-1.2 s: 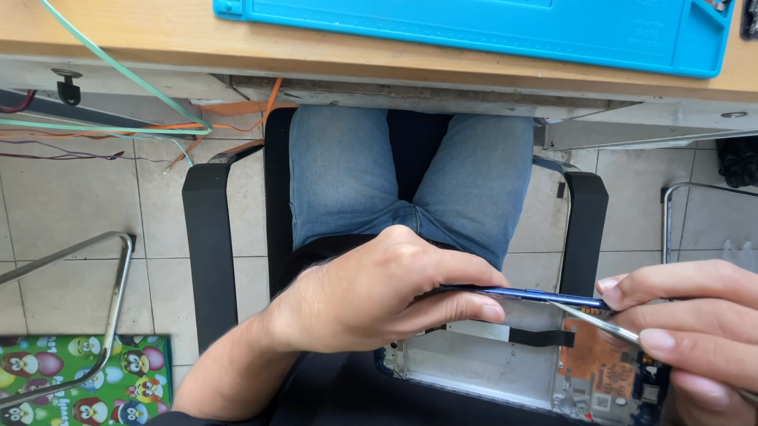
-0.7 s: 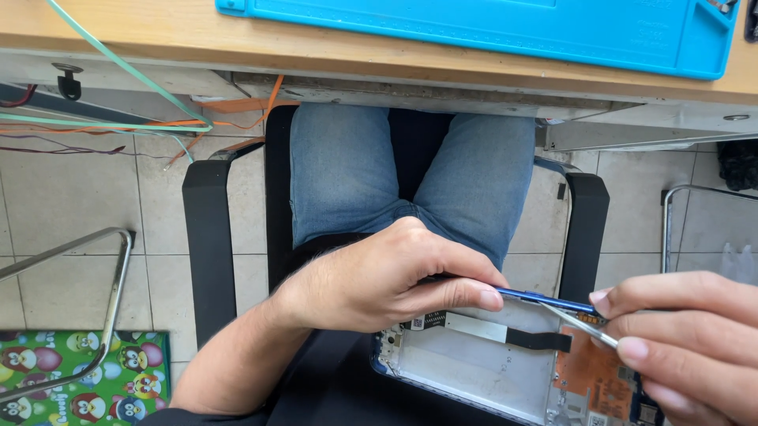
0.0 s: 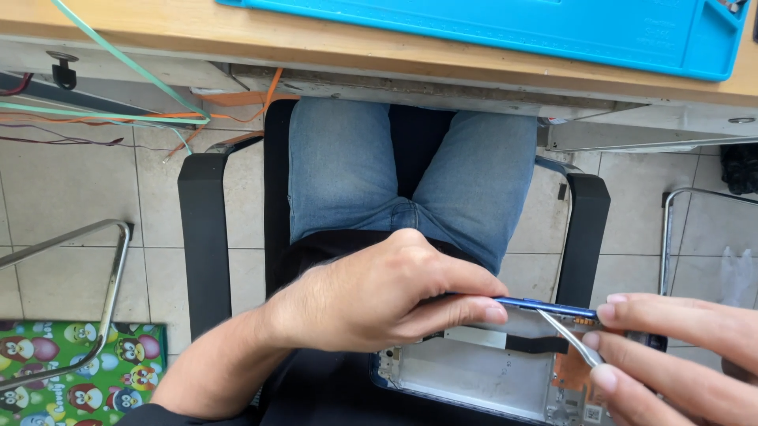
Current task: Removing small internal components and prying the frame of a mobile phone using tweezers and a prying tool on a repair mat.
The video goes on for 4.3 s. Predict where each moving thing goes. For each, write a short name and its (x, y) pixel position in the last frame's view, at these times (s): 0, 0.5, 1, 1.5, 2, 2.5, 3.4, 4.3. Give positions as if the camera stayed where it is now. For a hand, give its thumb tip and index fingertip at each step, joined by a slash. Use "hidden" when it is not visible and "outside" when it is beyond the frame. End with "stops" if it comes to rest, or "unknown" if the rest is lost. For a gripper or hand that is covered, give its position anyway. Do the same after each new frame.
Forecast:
blue phone frame: (505, 359) (509, 351) (538, 317) (507, 315) (491, 303) (494, 292) (477, 323) (472, 318)
metal tweezers: (602, 369) (584, 366) (712, 381) (639, 331) (610, 328) (625, 315) (563, 293) (556, 283)
left hand: (498, 320)/(506, 314) (500, 319)/(502, 307) (500, 323)/(516, 287) (484, 309)/(480, 301) (465, 280)/(451, 304) (475, 290)/(467, 293) (454, 329)/(452, 325) (454, 320)/(442, 316)
right hand: (598, 397)/(588, 367) (572, 383)/(568, 358) (732, 357)/(696, 268) (554, 316)/(557, 302) (513, 309)/(523, 295) (529, 293)/(541, 285) (483, 308)/(481, 288) (473, 295)/(471, 280)

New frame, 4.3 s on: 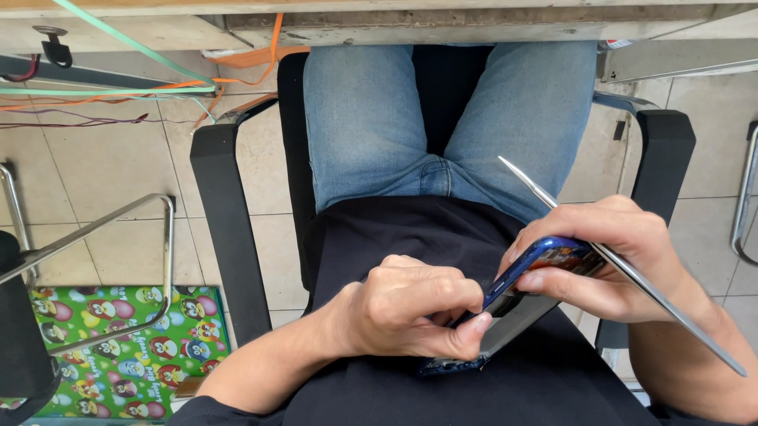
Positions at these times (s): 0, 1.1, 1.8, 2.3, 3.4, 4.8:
blue phone frame: (512, 308) (510, 305) (507, 307) (502, 299) (493, 293) (575, 376)
metal tweezers: (623, 266) (623, 268) (619, 270) (597, 229) (573, 212) (708, 268)
left hand: (490, 311)/(475, 307) (488, 304)/(473, 305) (483, 313)/(441, 321) (473, 294)/(485, 268) (466, 278)/(476, 260) outside/(422, 337)
right hand: (513, 280)/(510, 262) (514, 280)/(511, 261) (508, 285)/(504, 265) (506, 251)/(505, 237) (492, 236)/(493, 230) (716, 397)/(709, 224)

